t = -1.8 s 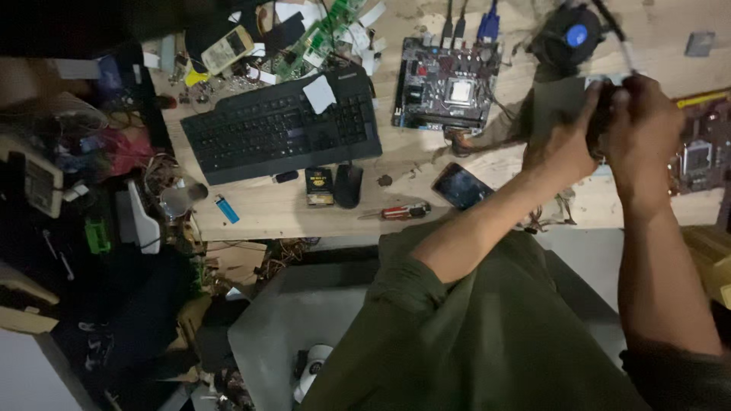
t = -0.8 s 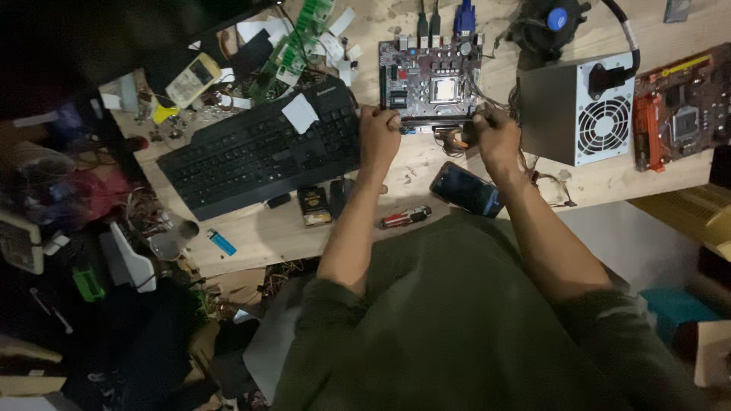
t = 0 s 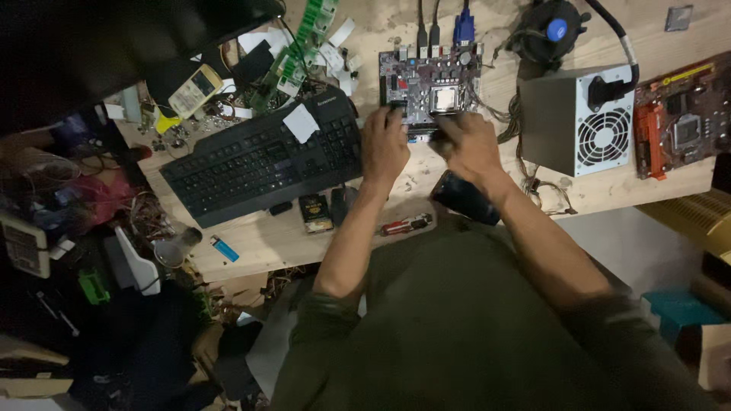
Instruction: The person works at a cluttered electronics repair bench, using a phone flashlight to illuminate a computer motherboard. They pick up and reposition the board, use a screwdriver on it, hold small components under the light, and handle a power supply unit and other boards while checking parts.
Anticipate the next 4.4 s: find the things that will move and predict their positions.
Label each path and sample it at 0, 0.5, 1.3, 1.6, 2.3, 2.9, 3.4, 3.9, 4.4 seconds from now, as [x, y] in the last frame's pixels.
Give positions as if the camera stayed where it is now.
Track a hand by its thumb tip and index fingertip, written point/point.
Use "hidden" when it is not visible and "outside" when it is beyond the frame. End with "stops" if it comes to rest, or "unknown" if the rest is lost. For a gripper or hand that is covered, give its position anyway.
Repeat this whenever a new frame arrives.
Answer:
square CPU chip with grey paste: [678, 18] [678, 18] [678, 18] [678, 18] [678, 18] [600, 123] [537, 206] [461, 223] [408, 169]
left hand: [402, 130]/[399, 110] [414, 128]/[404, 108] [424, 117]/[429, 108] [428, 120]/[444, 109] [353, 63]/[362, 23] [388, 143]/[385, 127] [533, 219]/[532, 179] [469, 222]/[435, 180] [415, 181]/[405, 155]
right hand: [450, 142]/[444, 118] [436, 141]/[434, 115] [476, 109]/[481, 96] [469, 114]/[476, 94] [596, 148]/[609, 138] [643, 42]/[663, 35] [536, 223]/[523, 214] [465, 224]/[461, 215] [457, 157]/[448, 126]

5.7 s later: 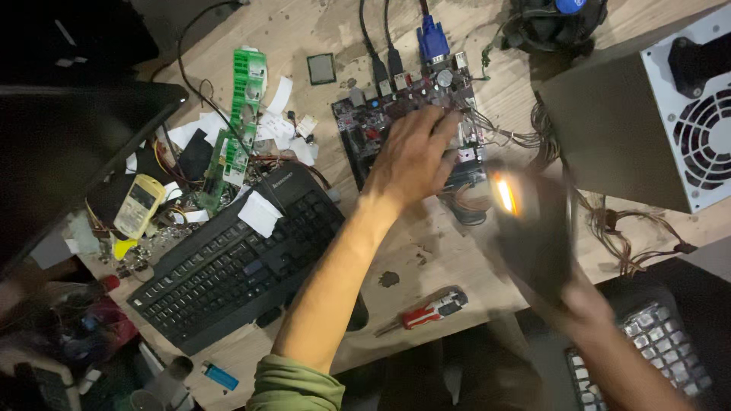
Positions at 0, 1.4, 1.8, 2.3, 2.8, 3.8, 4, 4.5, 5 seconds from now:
black smartphone with orange case: [528, 228] [501, 116] [501, 116] [504, 115] [515, 149] [524, 163] [535, 171] [540, 228] [534, 233]
left hand: [455, 152]/[456, 109] [436, 158]/[434, 125] [433, 159]/[432, 125] [436, 155]/[435, 120] [440, 151]/[454, 114] [429, 139]/[462, 133] [416, 147]/[442, 138] [455, 165]/[438, 150] [424, 161]/[408, 148]
right hand: [545, 284]/[510, 199] [509, 182]/[542, 106] [509, 184]/[540, 107] [509, 185]/[541, 108] [534, 217]/[559, 124] [532, 232]/[561, 150] [544, 240]/[572, 159] [556, 284]/[569, 210] [537, 287]/[559, 219]

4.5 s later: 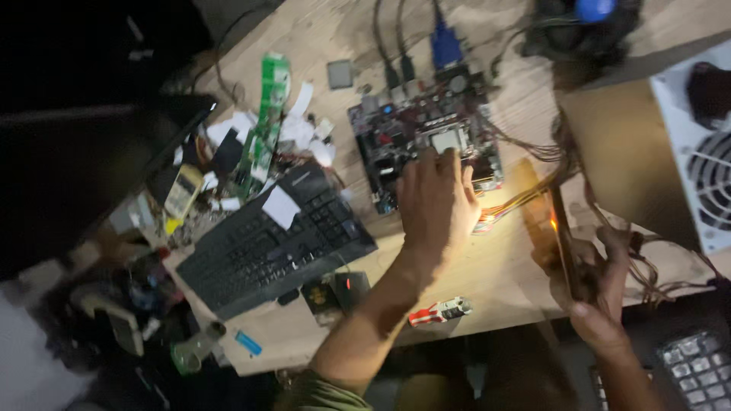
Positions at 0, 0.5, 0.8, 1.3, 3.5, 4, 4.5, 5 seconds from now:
black smartphone with orange case: [562, 245] [558, 248] [552, 250] [572, 239] [590, 280] [590, 280] [532, 248] [530, 297]
red and white screwdriver: [434, 313] [434, 313] [434, 313] [434, 313] [434, 313] [434, 313] [427, 326] [360, 333]
black power cord plug: [710, 91] [710, 91] [710, 91] [710, 91] [710, 91] [720, 37] outside outside
left hand: [473, 173]/[456, 156] [442, 166]/[426, 151] [444, 157]/[422, 142] [441, 160]/[416, 157] [613, 153]/[545, 100] [664, 138]/[614, 79] [455, 293]/[439, 269] [406, 313]/[414, 307]
right hand: [574, 307]/[603, 227] [557, 304]/[594, 234] [557, 309]/[587, 234] [572, 302]/[593, 227] [695, 210]/[729, 182] [718, 28]/[714, 14] [550, 278]/[573, 213] [541, 360]/[554, 266]

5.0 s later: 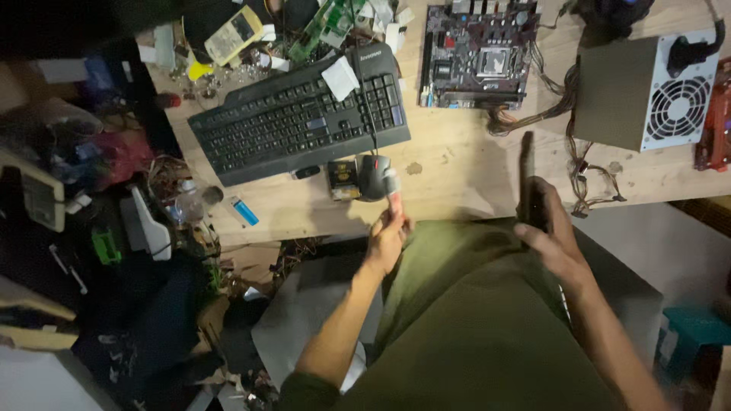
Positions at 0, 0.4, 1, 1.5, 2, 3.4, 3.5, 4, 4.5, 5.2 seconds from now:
black smartphone with orange case: [529, 183] [538, 131] [500, 111] [479, 115] [483, 104] [503, 158] [506, 166] [531, 192] [519, 195] [523, 174]
red and white screwdriver: [394, 201] [368, 209] [387, 124] [388, 127] [394, 126] [398, 126] [396, 127] [394, 167] [419, 198] [421, 175]
left hand: [398, 213]/[403, 212] [390, 228]/[392, 228] [423, 128]/[407, 122] [423, 126]/[407, 122] [427, 122]/[412, 118] [422, 118]/[406, 113] [421, 117]/[403, 113] [414, 168]/[402, 163] [407, 212]/[402, 207] [415, 202]/[403, 192]
right hand: [517, 227]/[531, 179] [520, 192]/[548, 129] [494, 174]/[524, 109] [481, 173]/[511, 105] [485, 165]/[511, 94] [490, 210]/[524, 152] [492, 217]/[525, 160] [514, 239]/[536, 180] [507, 235]/[527, 186] [506, 202]/[549, 170]

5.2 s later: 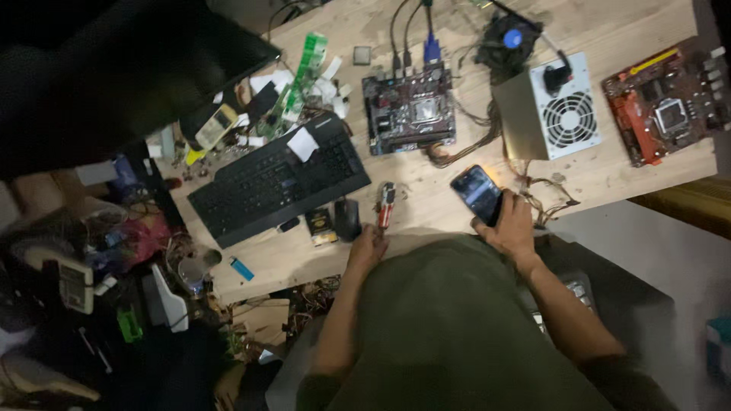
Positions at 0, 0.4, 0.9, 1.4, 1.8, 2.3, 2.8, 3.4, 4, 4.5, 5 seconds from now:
white paper scrap: [303, 144] [303, 144] [303, 144] [303, 144] [303, 144] [303, 144] [303, 144] [303, 144] [303, 144] [301, 131] [281, 125]
left hand: [392, 236]/[381, 229] [394, 233]/[383, 229] [396, 229]/[385, 225] [398, 227]/[382, 223] [399, 227]/[381, 221] [397, 225]/[383, 220] [396, 227]/[383, 221] [397, 228]/[380, 222] [395, 226]/[386, 224] [315, 141]/[294, 116] [278, 115]/[239, 104]

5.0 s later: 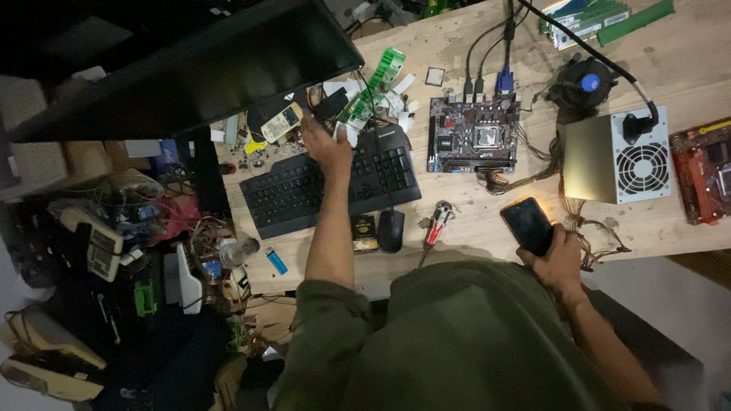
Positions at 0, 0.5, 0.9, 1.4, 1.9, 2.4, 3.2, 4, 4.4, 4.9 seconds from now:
black smartphone with orange case: [528, 226] [530, 224] [531, 216] [532, 214] [532, 213] [533, 220] [490, 199] [537, 182] [545, 183] [544, 189]
red and white screwdriver: [436, 227] [438, 224] [440, 215] [443, 213] [440, 213] [438, 217] [436, 225] stops
left hand: [343, 124]/[311, 109] [425, 261]/[421, 259] [429, 258]/[423, 253] [435, 257]/[423, 250] [433, 257]/[426, 253] [435, 260]/[423, 254] [430, 263]/[419, 256] [413, 102]/[406, 106] [410, 115]/[403, 117] [376, 109]/[374, 106]
right hand: [516, 253]/[555, 223] [517, 250]/[557, 218] [517, 243]/[554, 217] [518, 244]/[554, 217] [518, 242]/[554, 213] [513, 249]/[551, 226] [481, 239]/[511, 181] [517, 219]/[556, 166] [523, 223]/[565, 172] [523, 230]/[560, 177]

